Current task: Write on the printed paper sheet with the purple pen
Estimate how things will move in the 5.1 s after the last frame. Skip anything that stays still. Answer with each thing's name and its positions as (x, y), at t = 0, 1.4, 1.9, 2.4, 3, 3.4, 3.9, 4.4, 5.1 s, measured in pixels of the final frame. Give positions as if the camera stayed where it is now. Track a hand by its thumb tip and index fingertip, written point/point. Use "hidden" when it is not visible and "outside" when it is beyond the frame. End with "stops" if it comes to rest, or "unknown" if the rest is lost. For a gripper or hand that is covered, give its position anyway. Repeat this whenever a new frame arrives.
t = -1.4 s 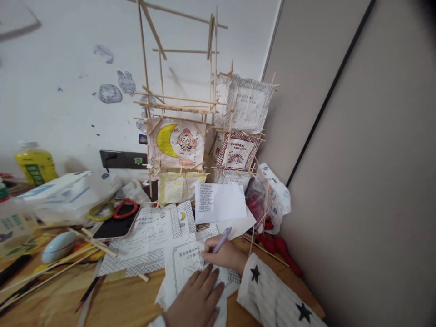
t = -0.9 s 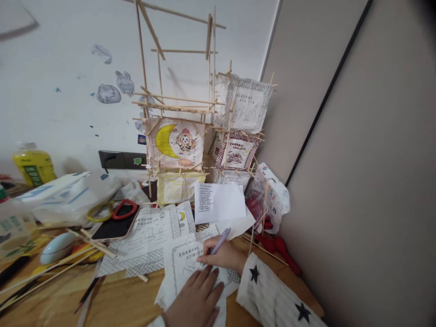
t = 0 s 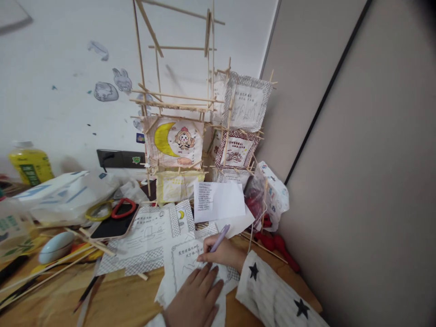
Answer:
right hand: (196, 262)/(207, 258) (202, 251)/(212, 254) (204, 251)/(213, 253) (206, 250)/(214, 252) stops

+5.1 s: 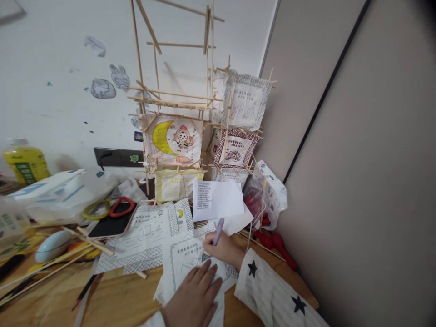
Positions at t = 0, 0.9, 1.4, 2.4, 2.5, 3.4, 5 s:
right hand: (206, 245)/(213, 249) (203, 249)/(210, 253) (202, 251)/(208, 254) (194, 261)/(203, 257) (193, 262)/(202, 257) (198, 256)/(204, 255) (197, 251)/(207, 254)

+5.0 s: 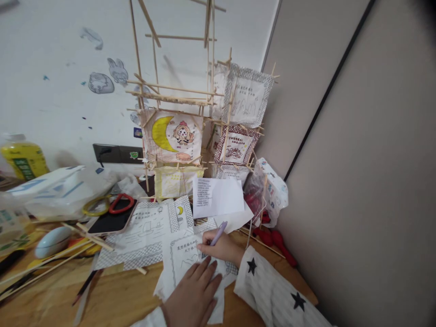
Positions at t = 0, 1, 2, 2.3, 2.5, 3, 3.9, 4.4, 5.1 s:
right hand: (197, 248)/(207, 251) (197, 247)/(206, 250) (199, 247)/(200, 243) (199, 248)/(200, 243) (199, 248)/(200, 243) (199, 249)/(199, 245) (199, 245)/(207, 248) stops

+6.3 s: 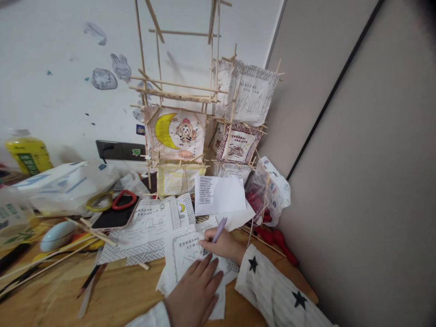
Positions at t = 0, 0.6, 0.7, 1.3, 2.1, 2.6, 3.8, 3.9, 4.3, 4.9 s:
purple pen: (219, 231) (234, 224) (237, 224) (234, 231) (220, 236) stops
left hand: (208, 295)/(224, 275) (209, 288)/(225, 278) (213, 284)/(225, 280) (204, 279)/(220, 273) (200, 287)/(214, 266) (204, 288)/(214, 266) (208, 285)/(216, 274) stops
right hand: (200, 243)/(210, 247) (211, 224)/(216, 230) (215, 219)/(218, 224) (213, 222)/(210, 225) (203, 239)/(209, 246) (202, 240)/(208, 246) (200, 244)/(206, 247) (201, 244)/(207, 247) (201, 244)/(207, 249) (201, 244)/(205, 250)

